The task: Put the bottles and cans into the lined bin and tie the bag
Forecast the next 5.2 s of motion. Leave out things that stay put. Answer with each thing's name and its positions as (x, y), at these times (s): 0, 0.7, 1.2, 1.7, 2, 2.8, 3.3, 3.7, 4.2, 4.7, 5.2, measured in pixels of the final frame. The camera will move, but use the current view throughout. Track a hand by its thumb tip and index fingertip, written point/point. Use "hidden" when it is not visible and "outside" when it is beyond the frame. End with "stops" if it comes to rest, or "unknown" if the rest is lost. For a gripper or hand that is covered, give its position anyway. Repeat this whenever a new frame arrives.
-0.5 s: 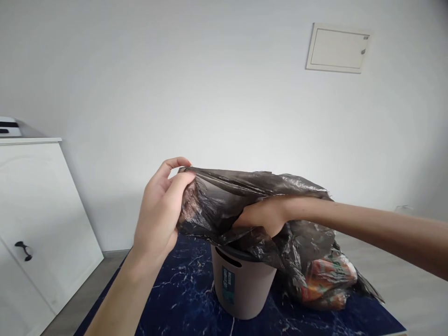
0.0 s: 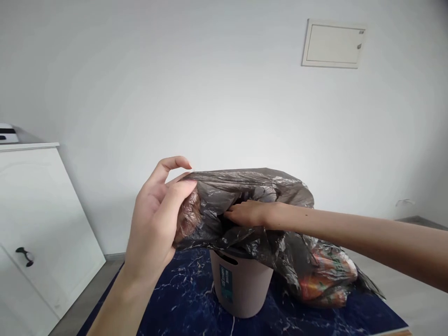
black plastic bin liner: (249, 213) (242, 223) (248, 222) (253, 222) (254, 225) (245, 240) (243, 232) (241, 233) (242, 225) (239, 237) (247, 238)
left hand: (198, 178)/(190, 170) (188, 181)/(186, 176) (229, 203)/(235, 205) (230, 208)/(226, 216) (221, 213)/(206, 236) (207, 206)/(201, 198) (225, 182)/(216, 195) (230, 185)/(223, 191) (227, 176)/(215, 194) unknown
right hand: (239, 225)/(230, 226) (250, 228)/(244, 237) (274, 225)/(266, 227) (285, 290)/(269, 246) (299, 248)/(290, 262) (304, 252)/(298, 249) (283, 205)/(288, 214) (272, 215)/(279, 195) (275, 189)/(281, 203) (265, 215)/(268, 219) (286, 231)/(275, 210)

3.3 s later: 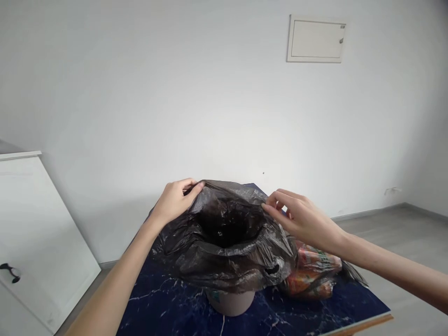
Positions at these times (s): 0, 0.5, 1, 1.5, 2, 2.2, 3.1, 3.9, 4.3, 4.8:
black plastic bin liner: (224, 235) (225, 235) (225, 228) (226, 239) (228, 241) (225, 242) (253, 184) (267, 185) stops
small mauve bin: (230, 300) (230, 300) (230, 300) (230, 300) (230, 300) (227, 295) (257, 209) (264, 209) stops
left hand: (207, 185)/(199, 198) (214, 187)/(209, 193) (211, 179)/(199, 197) unknown
right hand: (264, 205)/(271, 213) (254, 216)/(262, 195) (257, 189)/(264, 202) (252, 215)/(255, 219) (266, 231)/(256, 211) (260, 269)/(242, 245) (259, 189)/(260, 189) (233, 279)/(226, 269) (230, 290)/(228, 269) (231, 293)/(226, 272)

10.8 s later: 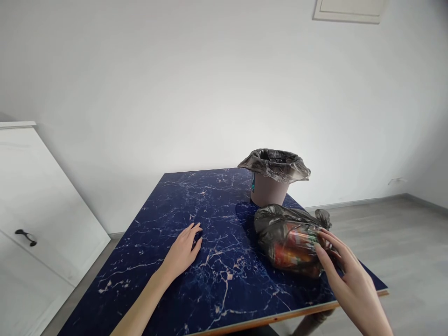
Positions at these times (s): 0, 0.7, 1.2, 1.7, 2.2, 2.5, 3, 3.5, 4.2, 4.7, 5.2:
black bag of bottles and cans: (293, 240) (283, 240) (260, 234) (232, 234) (233, 235) (238, 236) (239, 237) (238, 233) (226, 231) stops
left hand: (202, 239)/(204, 230) (202, 239)/(204, 230) (203, 239)/(204, 230) (202, 239)/(203, 228) (199, 230)/(203, 224) (239, 234)/(245, 227) (239, 242)/(245, 239) (237, 215)/(238, 220) (201, 192)/(199, 192) (224, 247)/(236, 246) (219, 253)/(229, 256)
right hand: (319, 249)/(317, 233) (328, 251)/(327, 243) (285, 255)/(282, 241) (252, 259)/(248, 247) (246, 266)/(248, 254) (245, 266)/(245, 257) (246, 265)/(248, 268) (245, 266)/(247, 273) (244, 272)/(249, 277) (253, 266)/(253, 264) (253, 266)/(253, 263)

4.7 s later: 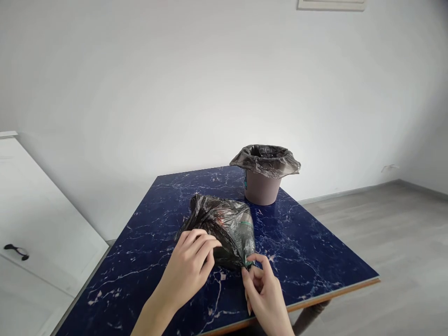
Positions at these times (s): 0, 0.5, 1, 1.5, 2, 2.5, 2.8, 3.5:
black bag of bottles and cans: (220, 231) (220, 232) (220, 236) (215, 245) (206, 253) stops
left hand: (212, 250)/(224, 249) (209, 256)/(219, 259) (208, 266)/(216, 276) (180, 274)/(187, 276) (169, 287)/(178, 279) (167, 268)/(175, 246) (161, 254)/(152, 236) (166, 254)/(165, 257)
right hand: (244, 267)/(245, 264) (244, 267)/(246, 263) (244, 267)/(245, 264) (244, 268)/(245, 264) (264, 240)/(266, 237) (252, 247)/(250, 230) (251, 250)/(247, 234) (251, 250)/(248, 236)

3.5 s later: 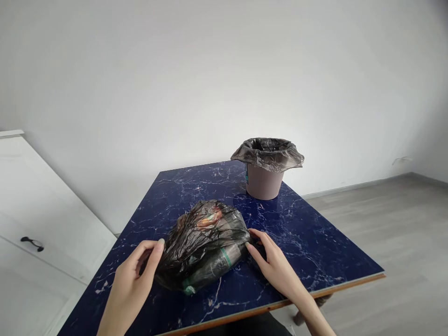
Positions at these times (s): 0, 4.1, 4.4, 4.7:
black bag of bottles and cans: (204, 245) (200, 236) stops
right hand: (251, 245)/(247, 230) (245, 253)/(244, 230) stops

